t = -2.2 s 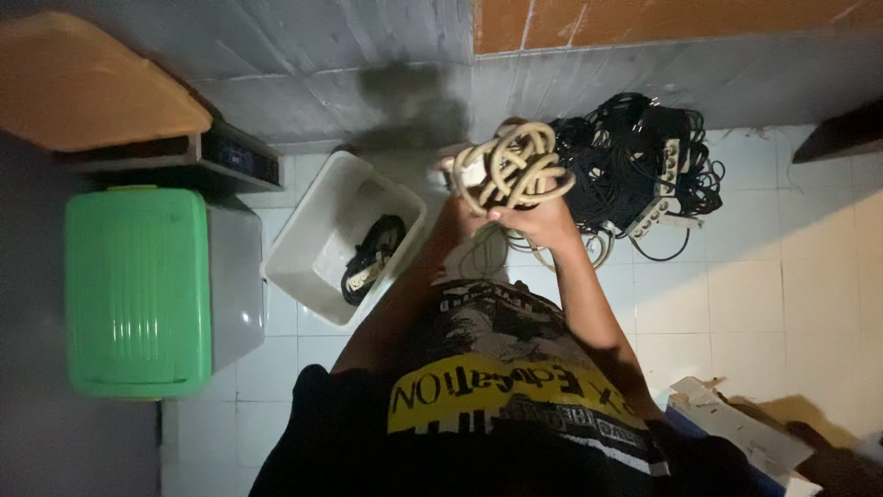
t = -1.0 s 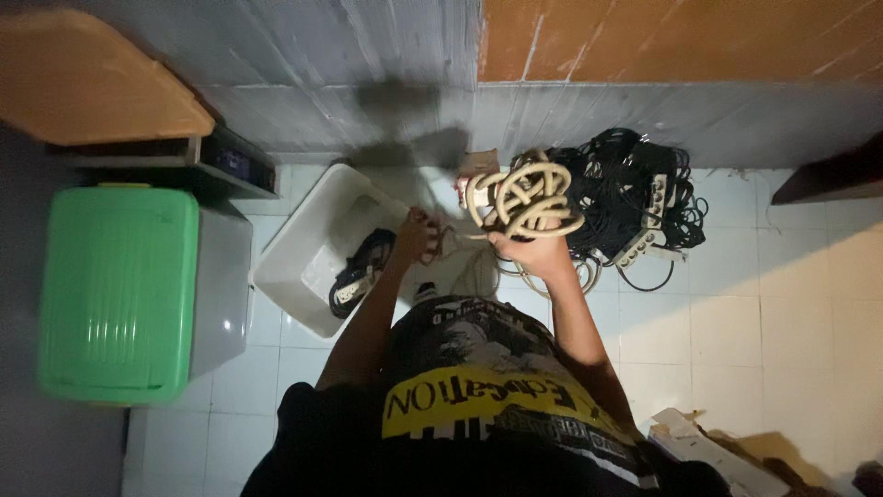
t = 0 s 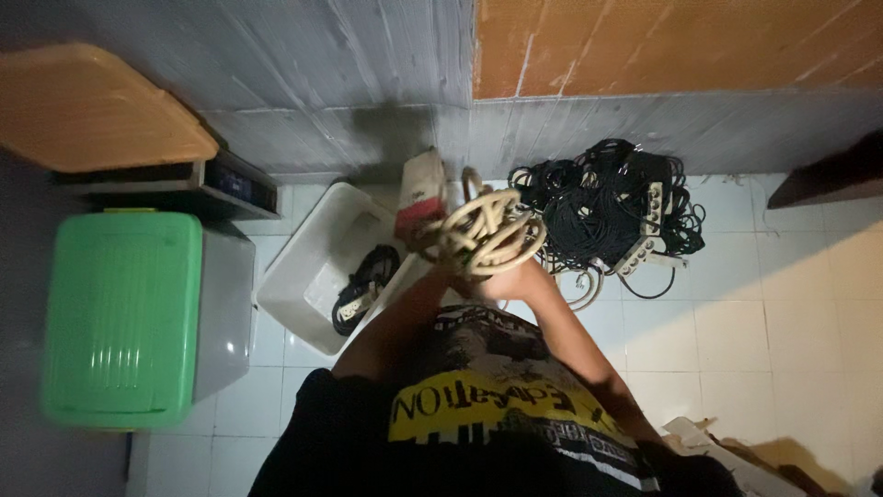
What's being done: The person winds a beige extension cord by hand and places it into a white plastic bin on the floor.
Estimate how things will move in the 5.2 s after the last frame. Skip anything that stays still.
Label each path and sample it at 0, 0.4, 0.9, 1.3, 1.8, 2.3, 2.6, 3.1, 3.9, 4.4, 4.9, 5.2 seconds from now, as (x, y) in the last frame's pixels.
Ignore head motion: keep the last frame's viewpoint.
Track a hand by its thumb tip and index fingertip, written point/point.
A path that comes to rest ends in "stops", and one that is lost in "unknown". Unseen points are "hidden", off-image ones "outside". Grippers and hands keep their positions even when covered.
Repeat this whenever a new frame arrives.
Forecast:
beige extension cord with power strip: (477, 232) (546, 191) (537, 219) (514, 244) (491, 266) (501, 255) (523, 212) (557, 193) (498, 259) stops
left hand: (508, 239)/(504, 238) (476, 255)/(468, 258) (481, 259)/(467, 245) (494, 249)/(484, 230) (485, 225)/(497, 222) (489, 261)/(494, 266) (491, 269)/(491, 278) (487, 251)/(479, 248) (507, 207)/(499, 211) (506, 207)/(486, 202) (498, 212)/(494, 209) (478, 230)/(483, 216)
right hand: (461, 272)/(456, 254) (508, 228)/(520, 209) (502, 254)/(516, 222) (490, 288)/(491, 247) (501, 294)/(481, 267) (532, 282)/(491, 245) (526, 245)/(513, 208) (511, 221)/(527, 211) (492, 286)/(487, 271) (503, 270)/(502, 275) (510, 279)/(498, 271) (518, 271)/(493, 260)

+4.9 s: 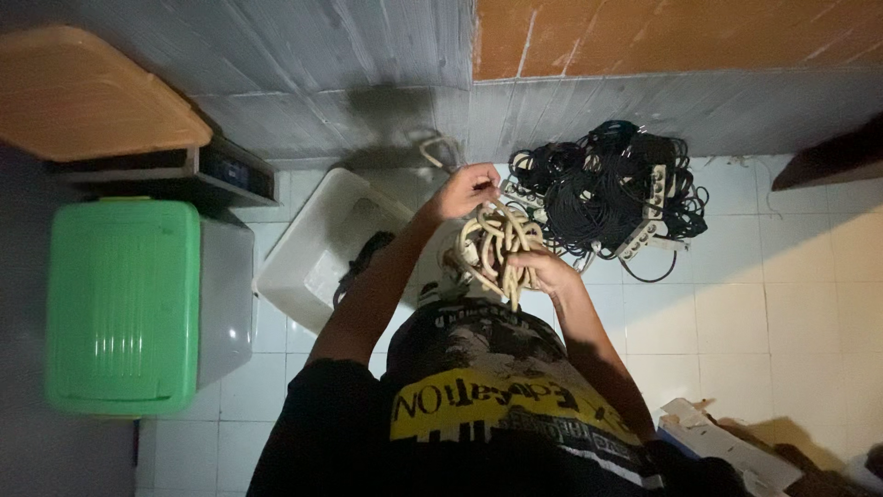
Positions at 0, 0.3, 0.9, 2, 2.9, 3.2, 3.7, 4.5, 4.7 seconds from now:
beige extension cord with power strip: (499, 248) (497, 247) (523, 217) (499, 212) (521, 164) (577, 150) (560, 169) (540, 211) (525, 234)
left hand: (499, 196)/(494, 193) (478, 214)/(483, 200) (446, 239)/(439, 237) (447, 249)/(448, 238) (507, 233)/(512, 226) (503, 227)/(503, 223) (503, 225)/(505, 221) (522, 206)/(518, 203) (520, 199)/(522, 197)
right hand: (510, 264)/(498, 256) (518, 258)/(493, 246) (528, 227)/(517, 206) (489, 268)/(480, 231) (502, 231)/(506, 208) (526, 202)/(538, 185) (519, 208)/(535, 207) (516, 249)/(515, 217) (511, 263)/(509, 232)

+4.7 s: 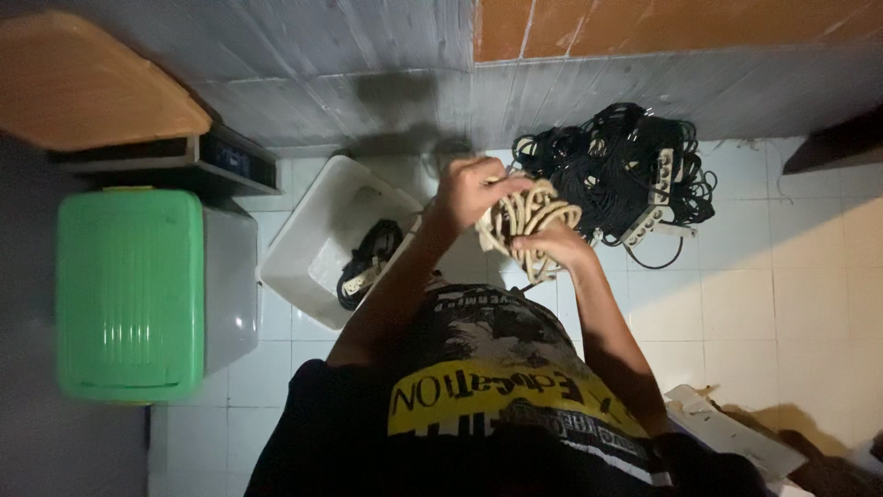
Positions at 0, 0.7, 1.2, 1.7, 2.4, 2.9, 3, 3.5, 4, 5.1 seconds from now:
beige extension cord with power strip: (528, 221) (503, 216) (518, 185) (513, 156) (555, 133) (557, 134) (552, 138) (568, 150) (567, 188) (420, 174)
left hand: (522, 185)/(525, 183) (477, 156)/(493, 158) (466, 193)/(487, 192) (490, 210)/(512, 210) (511, 251)/(541, 258) (560, 271)/(547, 261) (552, 267)/(534, 258) (483, 244)/(474, 236) (490, 202)/(486, 196) (416, 199)/(424, 188)
right hand: (514, 250)/(512, 219) (521, 234)/(495, 223) (544, 199)/(514, 182) (499, 187)/(493, 164) (511, 160)/(520, 143) (503, 165)/(507, 154) (501, 168)/(506, 157) (513, 182)/(522, 162) (552, 215)/(549, 201) (418, 202)/(408, 174)

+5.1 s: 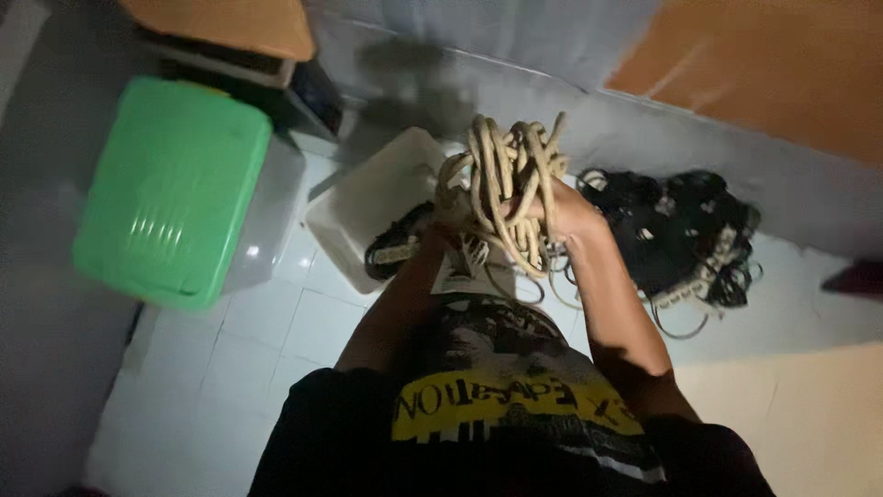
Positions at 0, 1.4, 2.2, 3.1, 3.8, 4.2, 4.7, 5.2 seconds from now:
beige extension cord with power strip: (508, 185) (368, 151) (399, 254) (416, 195) (437, 220) (436, 225) (451, 222) (460, 217)
left hand: (490, 206)/(500, 198) (376, 286)/(360, 289) (392, 195)/(388, 201) (387, 233)/(402, 234) (414, 254)/(417, 262) (398, 252)/(410, 259) (432, 227)/(429, 229) (455, 223)/(451, 224)
right hand: (506, 213)/(500, 182) (386, 166)/(379, 154) (412, 241)/(414, 236) (410, 185)/(418, 181) (434, 207)/(444, 204) (439, 206)/(450, 204) (452, 212)/(462, 210) (463, 220)/(473, 219)

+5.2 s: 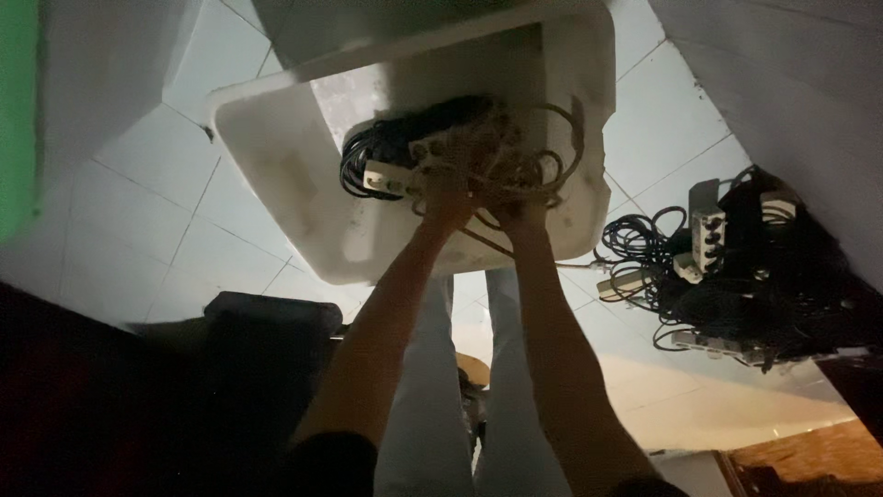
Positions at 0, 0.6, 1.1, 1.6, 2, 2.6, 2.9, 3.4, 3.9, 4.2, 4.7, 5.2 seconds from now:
beige extension cord with power strip: (497, 159) (504, 149) (485, 150) (466, 185) (474, 199) (493, 225) (509, 215) (518, 218) (573, 234) (593, 250) (538, 254) (524, 273)
left hand: (491, 178)/(480, 168) (499, 164)/(486, 152) (505, 201)/(491, 185) (503, 294)/(495, 288) (520, 317)/(518, 307) (498, 299)/(482, 302) (532, 302)/(516, 302) (463, 249)/(454, 256) (518, 325)/(520, 296) (585, 398)/(565, 317) (539, 341)/(521, 297) (544, 327)/(530, 278)
right hand: (500, 167)/(511, 159) (511, 192)/(553, 173) (525, 241)/(529, 250) (506, 300)/(510, 289) (514, 311)/(519, 300) (520, 325)/(524, 327) (536, 323)/(540, 318) (599, 312)/(597, 327) (598, 312)/(596, 325) (609, 296)/(604, 315) (578, 294)/(588, 273) (532, 348)/(543, 285)

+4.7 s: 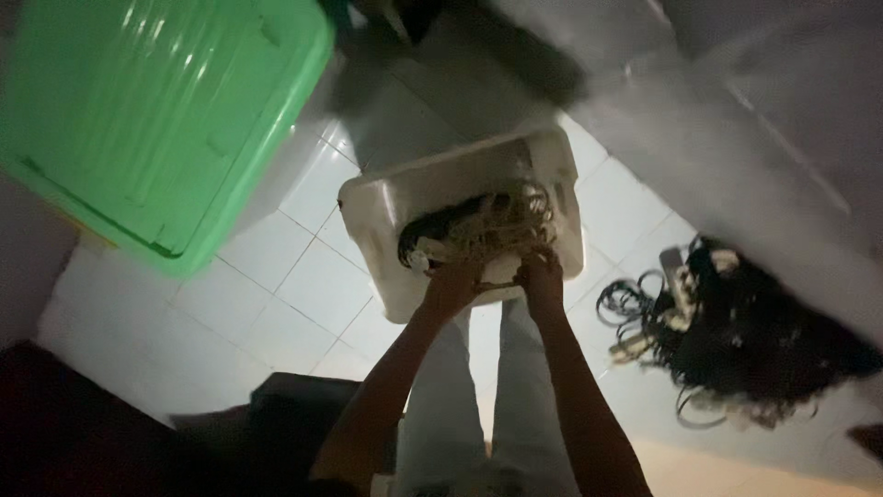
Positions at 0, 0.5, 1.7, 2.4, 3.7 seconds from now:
beige extension cord with power strip: (494, 228) (484, 243) (529, 214) (526, 217) (463, 248)
left hand: (490, 299)/(479, 261) (498, 294)/(489, 252) (507, 253)/(501, 214) (505, 250)/(502, 217) (476, 246)/(464, 192)
right hand: (521, 259)/(532, 248) (479, 292)/(495, 249) (510, 272)/(518, 240) (512, 262)/(518, 230) (475, 227)/(487, 161)

